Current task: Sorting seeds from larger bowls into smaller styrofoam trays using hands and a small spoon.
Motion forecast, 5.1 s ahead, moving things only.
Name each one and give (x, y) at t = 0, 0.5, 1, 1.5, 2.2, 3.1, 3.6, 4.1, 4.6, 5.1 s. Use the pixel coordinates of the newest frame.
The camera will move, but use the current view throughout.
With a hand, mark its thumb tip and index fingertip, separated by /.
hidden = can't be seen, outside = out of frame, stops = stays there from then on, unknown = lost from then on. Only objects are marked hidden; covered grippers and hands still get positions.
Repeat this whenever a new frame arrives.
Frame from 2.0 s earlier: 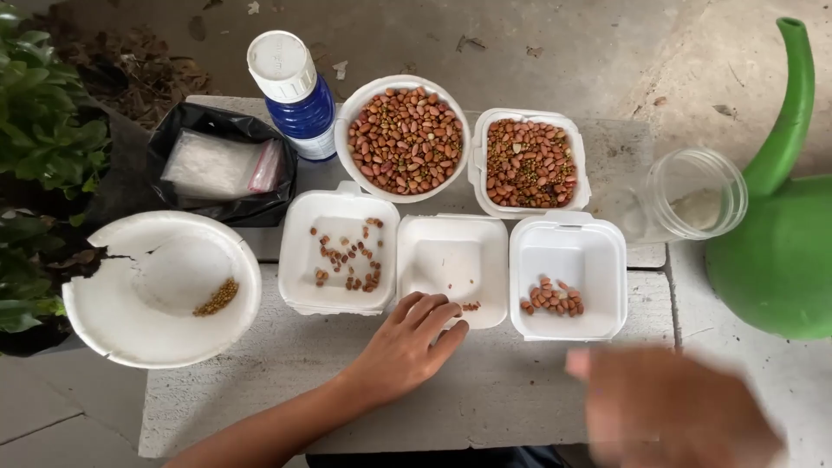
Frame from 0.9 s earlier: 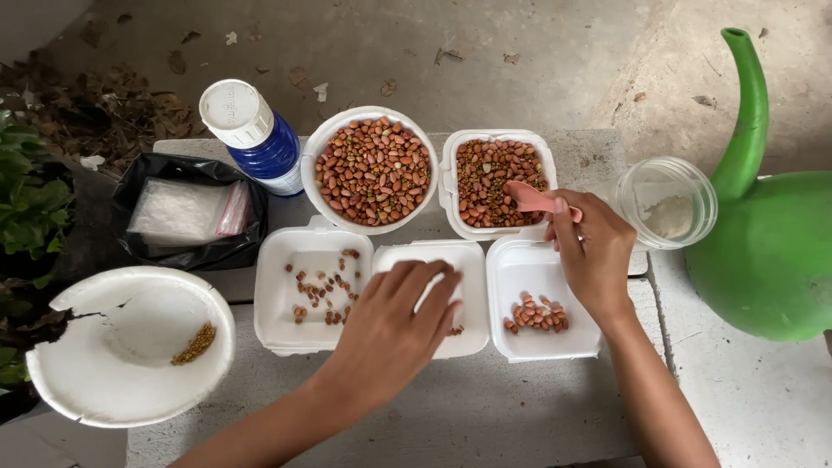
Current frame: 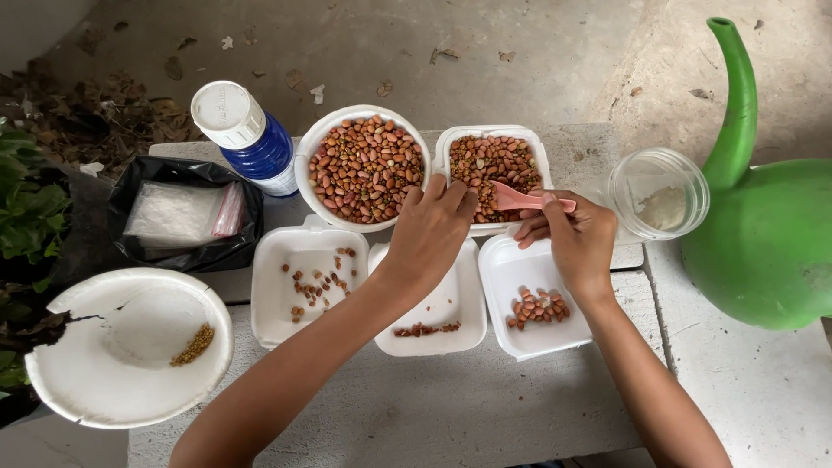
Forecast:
small pink plastic spoon: (526, 200) (538, 200) (511, 257) (467, 279) (536, 194) (516, 207) (522, 205) (527, 204) (481, 261) (520, 220)
spoonful of mixed seeds: hidden (498, 187) (465, 249) (424, 284) (424, 284) hidden hidden hidden hidden hidden
spoonful of mixed seeds: hidden hidden hidden hidden hidden hidden (488, 203) (490, 199) (443, 261) (428, 279)
left hand: (450, 213)/(469, 196) (438, 224)/(446, 197) (374, 258)/(376, 252) (353, 285)/(365, 304) (384, 290)/(405, 293) (484, 291)/(465, 218) (498, 290)/(480, 213) (481, 297)/(461, 209) (440, 280)/(419, 197) (419, 273)/(423, 220)
right hand: (553, 197)/(530, 195) (571, 203)/(547, 198) (556, 257)/(526, 257) (488, 316)/(486, 300) (564, 196)/(549, 190) (541, 202)/(519, 201) (548, 194)/(526, 195) (562, 199)/(541, 202) (513, 260)/(493, 259) (550, 242)/(537, 230)

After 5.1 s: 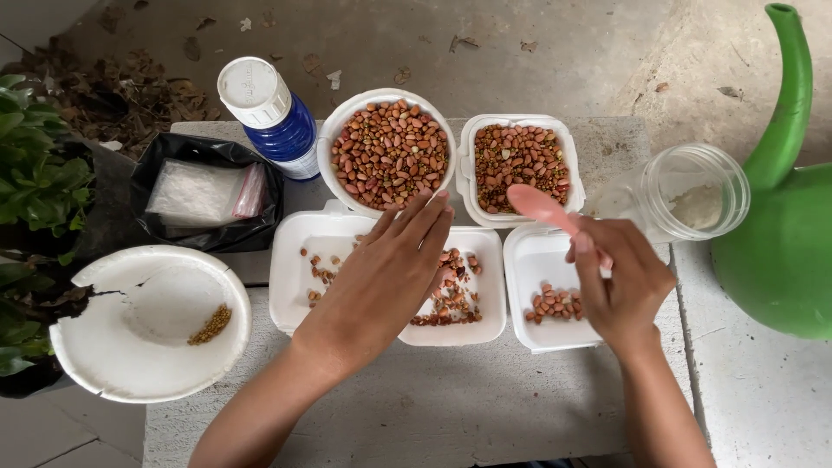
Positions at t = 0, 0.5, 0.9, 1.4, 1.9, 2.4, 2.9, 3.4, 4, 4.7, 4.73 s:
small pink plastic spoon: (551, 213) (549, 189) (533, 188) (543, 192) (547, 195) (551, 191) (522, 253) (553, 201) (524, 187) stops
spoonful of mixed seeds: hidden hidden hidden hidden (507, 192) (506, 184) (481, 255) hidden hidden hidden hidden
left hand: (446, 264)/(451, 210) (449, 266)/(464, 218) (474, 233)/(492, 188) (477, 196)/(481, 200) (472, 194)/(488, 194) (448, 208)/(470, 199) (429, 291)/(441, 267) (459, 367)/(461, 365) (449, 365)/(459, 362) stops
right hand: (583, 237)/(569, 225) (575, 207)/(562, 188) (547, 201)/(533, 186) (574, 191)/(555, 188) (577, 191)/(556, 189) (585, 188)/(566, 185) (548, 252)/(524, 254) (576, 229)/(571, 214) (529, 293)/(544, 284) (515, 286)/(543, 308) (515, 285)/(545, 307)

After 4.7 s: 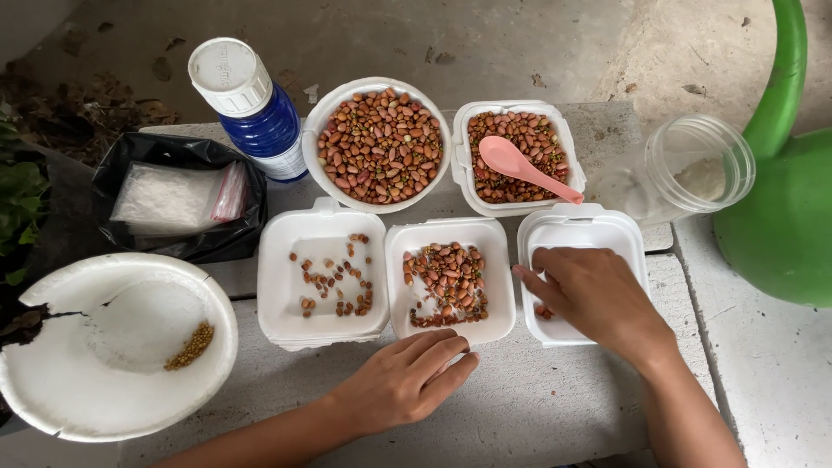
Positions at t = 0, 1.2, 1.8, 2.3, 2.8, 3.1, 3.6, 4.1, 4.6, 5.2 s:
left hand: (455, 363)/(470, 360) (465, 363)/(472, 359) (437, 289)/(468, 278) (466, 269)/(461, 276) (515, 285)/(518, 282) (482, 269)/(521, 267) (431, 312)/(435, 325) (427, 294)/(427, 307) (431, 302)/(430, 304) (457, 298)/(451, 316)
right hand: (521, 274)/(554, 295) (553, 253)/(552, 248) (534, 249)/(533, 244) (537, 236)/(534, 231) (564, 213)/(563, 213) (550, 224)/(548, 219) (469, 306)/(461, 298) (454, 305)/(461, 296) (504, 287)/(500, 276) (591, 244)/(591, 233)

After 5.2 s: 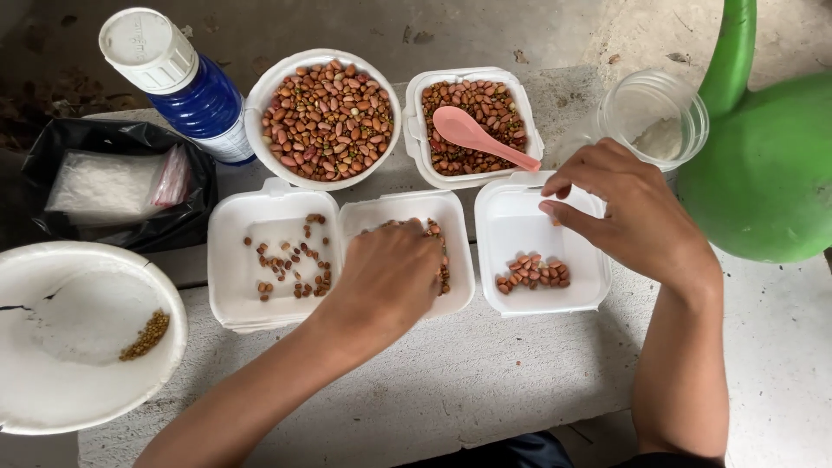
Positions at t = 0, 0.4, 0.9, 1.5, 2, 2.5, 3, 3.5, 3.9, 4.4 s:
left hand: (418, 273)/(411, 291) (482, 248)/(489, 255) (359, 247)/(359, 254) (360, 268)/(373, 268) (359, 255)/(366, 279) (406, 250)/(432, 272) (372, 252)/(385, 272) (384, 262)/(390, 268) (381, 265)/(384, 263) (382, 263)/(382, 277)
right hand: (546, 210)/(546, 199) (545, 196)/(540, 178) (442, 260)/(429, 243) (422, 257)/(413, 254) (537, 251)/(519, 221) (533, 220)/(520, 192) (494, 235)/(480, 211) (427, 268)/(410, 260) (424, 272)/(410, 266) (530, 261)/(519, 230)

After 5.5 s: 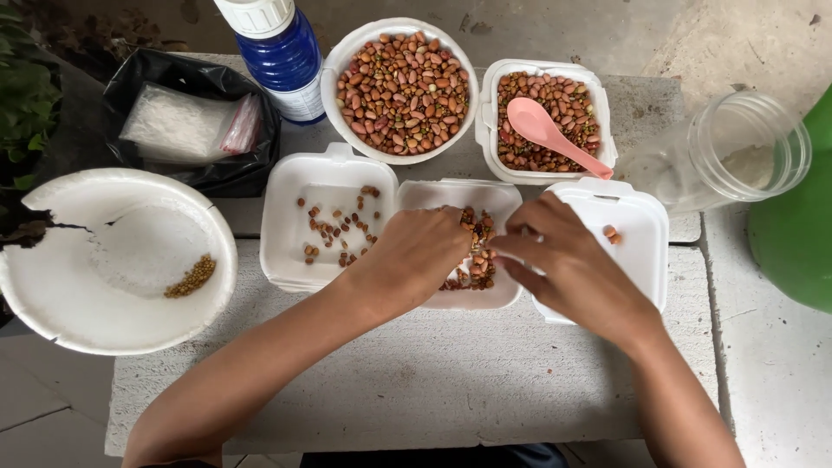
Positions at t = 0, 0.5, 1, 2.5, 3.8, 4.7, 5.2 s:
left hand: (437, 248)/(434, 266) (430, 239)/(437, 266) (537, 260)/(543, 253) (321, 208)/(334, 224) (382, 234)/(397, 253) (422, 222)/(430, 229) (486, 228)/(496, 219)
right hand: (496, 259)/(489, 248) (541, 217)/(541, 208) (599, 176)/(599, 174) (477, 283)/(472, 286) (490, 237)/(475, 225) (504, 240)/(493, 232) (489, 246)/(488, 225)

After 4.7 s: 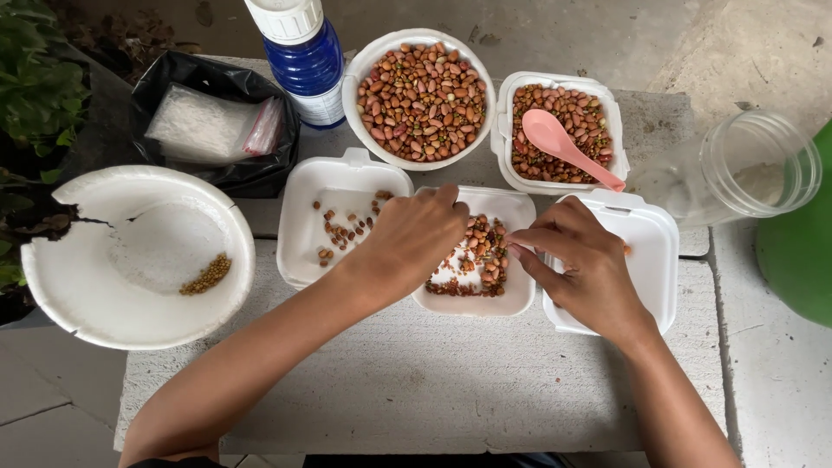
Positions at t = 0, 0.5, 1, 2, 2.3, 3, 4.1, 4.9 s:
left hand: (433, 227)/(441, 235) (500, 235)/(509, 227) (495, 235)/(508, 214) (429, 245)/(439, 250) (441, 233)/(451, 231) (489, 258)/(486, 262) (466, 240)/(472, 235) (431, 239)/(451, 260)
right hand: (515, 248)/(505, 240) (502, 254)/(502, 232) (508, 250)/(503, 236) (488, 242)/(481, 231) (482, 243)/(477, 240) (601, 256)/(588, 255) (493, 269)/(485, 260) (598, 244)/(593, 235)

